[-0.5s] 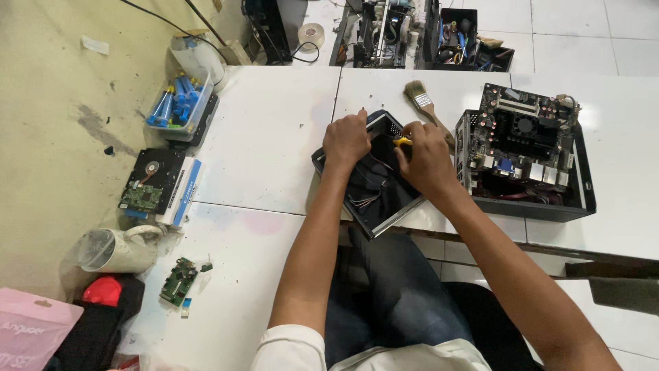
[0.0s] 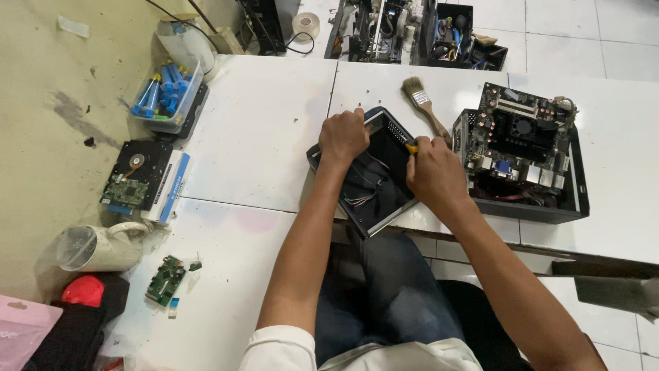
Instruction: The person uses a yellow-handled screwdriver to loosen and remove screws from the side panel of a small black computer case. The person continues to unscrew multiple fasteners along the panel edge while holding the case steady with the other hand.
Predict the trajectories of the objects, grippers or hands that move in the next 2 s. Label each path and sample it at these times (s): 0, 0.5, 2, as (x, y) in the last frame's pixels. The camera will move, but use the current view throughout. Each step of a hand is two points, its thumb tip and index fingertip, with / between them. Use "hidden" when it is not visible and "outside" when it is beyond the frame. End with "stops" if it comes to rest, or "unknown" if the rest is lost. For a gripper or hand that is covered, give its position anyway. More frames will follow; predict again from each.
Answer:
yellow-handled screwdriver: (411, 148) (403, 150) (389, 137)
right hand: (411, 159)/(418, 145) (405, 159)/(406, 141) (398, 157)/(394, 148)

